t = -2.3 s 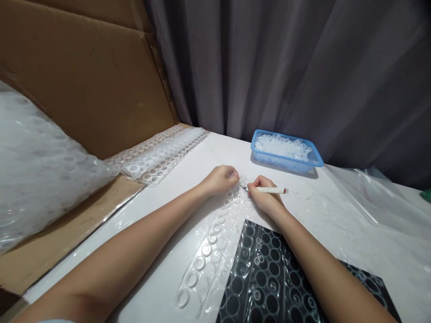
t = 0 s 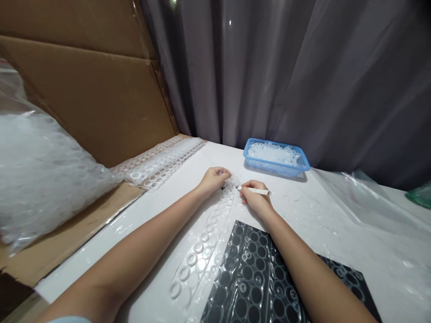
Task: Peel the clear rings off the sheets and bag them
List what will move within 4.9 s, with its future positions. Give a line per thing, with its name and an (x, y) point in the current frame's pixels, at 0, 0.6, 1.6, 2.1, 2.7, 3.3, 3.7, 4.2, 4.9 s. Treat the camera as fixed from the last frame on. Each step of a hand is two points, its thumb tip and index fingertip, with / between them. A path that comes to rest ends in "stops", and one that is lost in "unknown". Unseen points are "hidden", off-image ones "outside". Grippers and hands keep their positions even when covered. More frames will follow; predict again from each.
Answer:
white pen-style craft knife: (255, 190) (257, 189) (251, 189) (252, 187) (253, 187) (250, 185) (246, 188) (244, 192) (249, 189)
left hand: (231, 170)/(230, 173) (234, 178)/(235, 179) (231, 149)/(232, 155) (285, 152)/(286, 150) (288, 149)/(288, 146) (237, 162)/(238, 161) (230, 179)/(230, 179) (229, 179)/(229, 181) (214, 184)/(214, 178)
right hand: (243, 189)/(240, 189) (244, 184)/(246, 183) (243, 185)/(242, 187) (241, 179)/(239, 180) (242, 180)/(239, 178) (242, 180)/(240, 178) (241, 186)/(236, 182) (239, 189)/(234, 186) (241, 187)/(240, 181)

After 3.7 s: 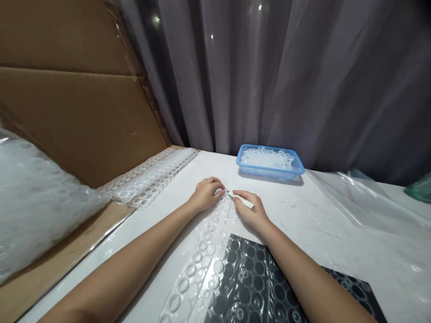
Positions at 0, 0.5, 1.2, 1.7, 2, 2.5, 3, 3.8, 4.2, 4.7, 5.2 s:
white pen-style craft knife: (241, 199) (239, 203) (245, 200) (248, 191) (244, 193) (240, 196) (243, 195) (244, 198) (245, 200) (242, 203) (243, 207)
left hand: (224, 190)/(225, 190) (224, 190)/(225, 192) (209, 196)/(209, 190) (224, 192)/(228, 192) (224, 192)/(227, 192) (215, 176)/(221, 183) (227, 195)/(225, 199) (226, 203)/(224, 204) (214, 179)/(215, 189) (222, 209)/(222, 211) (210, 201)/(213, 200)
right hand: (235, 197)/(231, 193) (234, 201)/(229, 197) (236, 198)/(235, 191) (238, 190)/(238, 188) (235, 192)/(234, 192) (234, 195)/(231, 195) (235, 195)/(232, 198) (235, 198)/(232, 202) (235, 199)/(232, 204) (233, 204)/(230, 208) (233, 207)/(231, 212)

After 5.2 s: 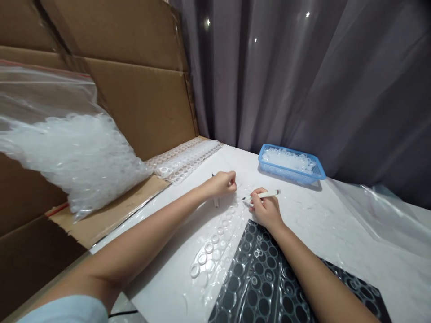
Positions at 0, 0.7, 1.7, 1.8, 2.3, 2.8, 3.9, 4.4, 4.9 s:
white pen-style craft knife: (263, 195) (258, 198) (260, 200) (260, 200) (254, 203) (256, 203) (249, 209) (247, 210) (245, 214)
left hand: (233, 184)/(235, 185) (226, 173)/(227, 183) (229, 181)/(225, 188) (233, 190)/(223, 195) (232, 211)/(231, 215) (227, 207)/(232, 207) (224, 223)/(227, 225) (221, 209)/(220, 211) (218, 234)/(225, 227)
right hand: (254, 192)/(250, 197) (250, 195)/(247, 201) (249, 200)/(247, 205) (249, 200)/(247, 206) (245, 204)/(244, 211) (245, 204)/(244, 212) (238, 212)/(239, 221) (237, 214)/(238, 222) (234, 220)/(234, 227)

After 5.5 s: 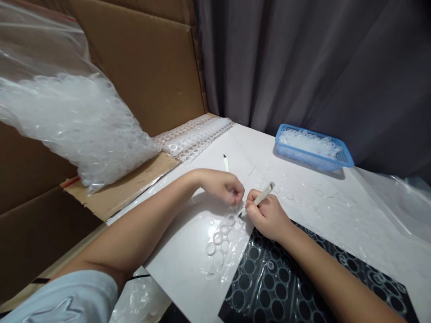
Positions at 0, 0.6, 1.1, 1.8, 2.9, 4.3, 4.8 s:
white pen-style craft knife: (259, 198) (257, 206) (259, 214) (253, 214) (249, 228) (244, 227) (246, 231)
left hand: (231, 201)/(232, 202) (226, 213)/(231, 216) (228, 220)/(230, 223) (220, 233)/(226, 230) (202, 243)/(210, 238) (215, 242)/(215, 246) (197, 241)/(195, 247)
right hand: (249, 204)/(251, 212) (244, 213)/(245, 221) (245, 222)/(242, 229) (241, 226)/(237, 233) (235, 239)/(232, 247) (231, 238)/(235, 246) (230, 245)/(229, 254)

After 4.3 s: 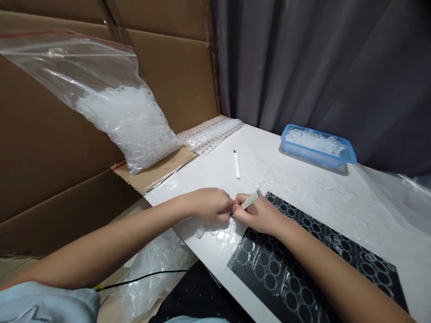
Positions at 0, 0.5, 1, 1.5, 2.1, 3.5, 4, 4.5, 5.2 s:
white pen-style craft knife: (248, 202) (249, 204) (245, 208) (245, 208) (247, 210) hidden (243, 189) (326, 212) (329, 206)
left hand: (224, 213)/(224, 216) (210, 208)/(209, 211) (220, 220)/(220, 225) (217, 203)/(215, 208) (205, 233)/(205, 234) (361, 124)/(349, 123) (343, 108)/(350, 98) (262, 195)/(264, 180) (266, 185)/(266, 179)
right hand: (237, 209)/(240, 215) (236, 212)/(234, 219) (232, 216)/(232, 222) (233, 216)/(234, 223) (232, 218)/(234, 226) unknown

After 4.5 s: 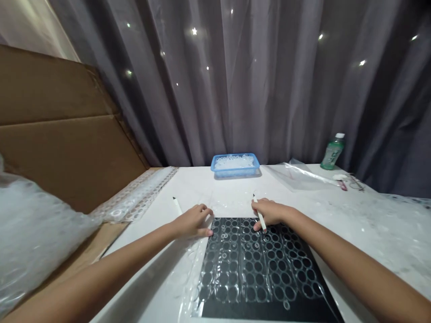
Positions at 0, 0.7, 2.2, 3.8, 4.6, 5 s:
white pen-style craft knife: (260, 215) (258, 210) (397, 177) (334, 256) (296, 257) (282, 263)
white pen-style craft knife: (178, 206) (178, 206) (178, 206) (155, 208) (150, 218) (150, 218)
clear plastic ring sheet: (244, 244) (241, 237) (381, 219) (331, 221) stops
left hand: (213, 232)/(213, 217) (215, 220)/(214, 214) (369, 194)/(368, 196) (170, 215)/(165, 213) (135, 284)/(132, 259) (185, 275)/(166, 251)
right hand: (256, 231)/(256, 215) (255, 211)/(255, 211) (386, 171)/(389, 175) (307, 266)/(295, 246) (285, 255)/(278, 243) (276, 262)/(269, 251)

